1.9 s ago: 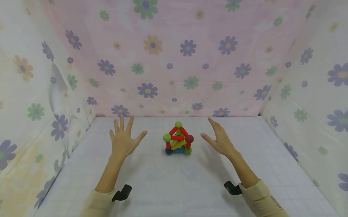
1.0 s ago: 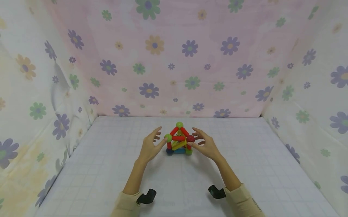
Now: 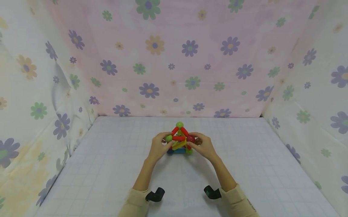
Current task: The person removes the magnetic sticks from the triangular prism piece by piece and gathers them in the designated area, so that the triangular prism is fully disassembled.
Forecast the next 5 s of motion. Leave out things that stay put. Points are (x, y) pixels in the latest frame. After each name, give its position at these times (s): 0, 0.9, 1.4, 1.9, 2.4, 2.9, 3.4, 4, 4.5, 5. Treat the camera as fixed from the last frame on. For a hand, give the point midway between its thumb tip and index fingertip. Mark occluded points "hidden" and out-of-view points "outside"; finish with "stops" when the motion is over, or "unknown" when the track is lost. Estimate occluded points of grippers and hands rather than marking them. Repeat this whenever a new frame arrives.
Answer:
left hand: (176, 138) (182, 139) (182, 139) (182, 139) (184, 137) (188, 136) stops

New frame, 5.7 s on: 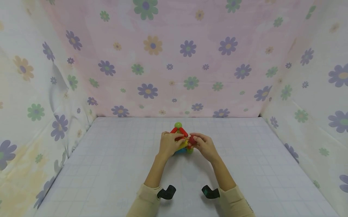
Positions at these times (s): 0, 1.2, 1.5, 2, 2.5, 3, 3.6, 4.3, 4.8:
dark red magnetic ball: (192, 140) (203, 127) (204, 129) stops
left hand: (188, 138) (174, 137) stops
right hand: (195, 137) (206, 127) (207, 128) (207, 130) (209, 133) (201, 134) (188, 138) (183, 138) (181, 140)

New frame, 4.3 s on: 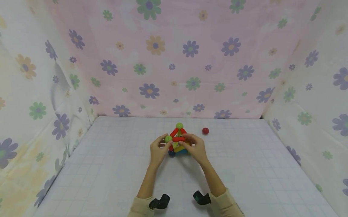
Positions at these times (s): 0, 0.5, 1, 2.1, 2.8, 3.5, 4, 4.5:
short red magnetic stick: (179, 139) (178, 140) (178, 140) (211, 129) (218, 131) stops
right hand: (185, 139) (182, 141) (182, 141) (216, 131) (223, 131) (224, 133) (227, 133) (216, 134)

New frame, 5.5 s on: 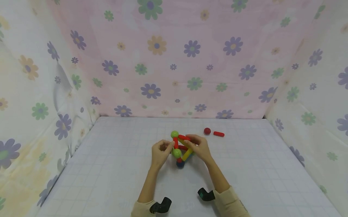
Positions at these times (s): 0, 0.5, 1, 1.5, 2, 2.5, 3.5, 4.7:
short red magnetic stick: (184, 138) (181, 142) (181, 142) (181, 142) (185, 139) (203, 133) (222, 136) (220, 136)
right hand: (188, 139) (185, 143) (184, 143) (184, 143) (189, 140) (207, 135) (228, 136) (229, 136)

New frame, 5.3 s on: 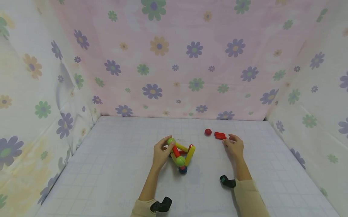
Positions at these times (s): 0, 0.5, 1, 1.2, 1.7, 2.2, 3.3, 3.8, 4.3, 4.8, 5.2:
magnetic stick-and-ball prism: (181, 154) (181, 155) (181, 154) (181, 154) (181, 154) (181, 154) (178, 148) (176, 142) stops
long yellow magnetic stick: (190, 157) (190, 157) (190, 157) (190, 157) (189, 156) (190, 156) (187, 155) (183, 151) stops
left hand: (176, 140) (176, 140) (176, 140) (176, 140) (176, 140) (176, 140) (172, 139) (174, 143) (174, 152) stops
right hand: (231, 137) (222, 136) (207, 140) (201, 143) (194, 149) (194, 150) (193, 152) (189, 149) (188, 149) (188, 149) (189, 152)

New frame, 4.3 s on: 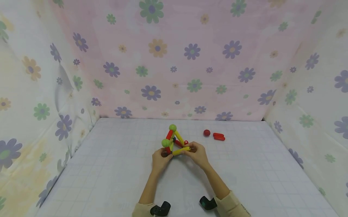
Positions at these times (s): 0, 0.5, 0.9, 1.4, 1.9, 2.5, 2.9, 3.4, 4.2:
long yellow magnetic stick: (181, 151) (181, 149) (181, 152) (181, 153) (183, 151) (203, 147) (227, 136) (239, 137) (240, 138)
right hand: (187, 150) (186, 150) (187, 153) (187, 155) (189, 153) (211, 148) (233, 138) (245, 139) (248, 140)

